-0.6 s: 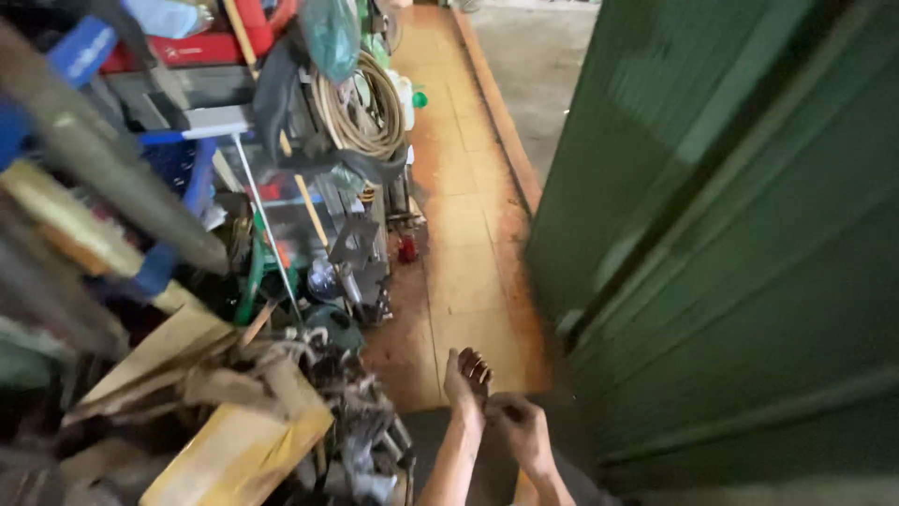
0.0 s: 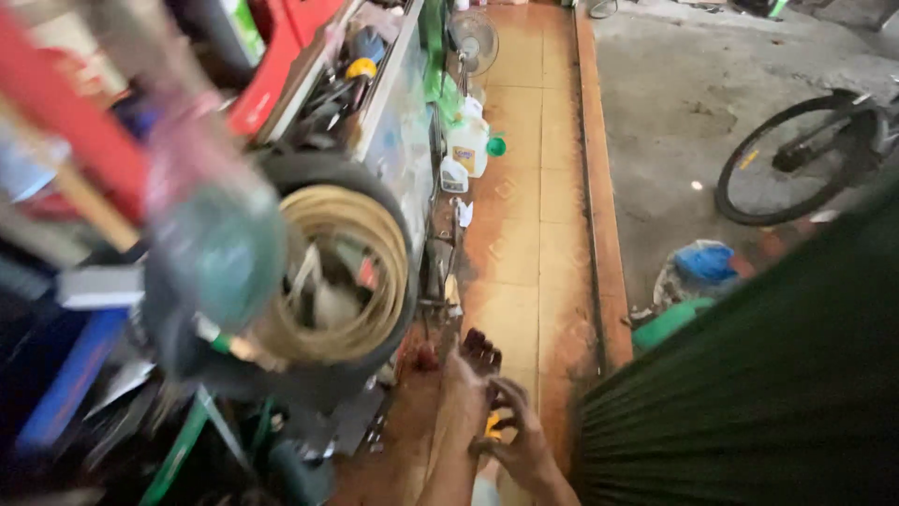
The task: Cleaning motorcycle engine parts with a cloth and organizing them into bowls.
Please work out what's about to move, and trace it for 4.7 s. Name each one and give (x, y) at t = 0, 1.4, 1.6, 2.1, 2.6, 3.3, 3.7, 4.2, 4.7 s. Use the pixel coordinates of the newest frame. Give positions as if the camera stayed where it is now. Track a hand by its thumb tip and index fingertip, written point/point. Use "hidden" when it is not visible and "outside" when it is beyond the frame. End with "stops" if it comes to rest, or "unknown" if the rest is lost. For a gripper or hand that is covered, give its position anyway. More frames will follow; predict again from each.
handful of small dark metal parts: (480, 361) outside outside outside outside outside outside outside (256, 26)
left hand: (454, 331)/(472, 333) outside outside outside outside outside outside outside (259, 30)/(249, 30)
right hand: (476, 437)/(490, 380) outside outside outside outside outside outside outside (245, 4)/(247, 12)

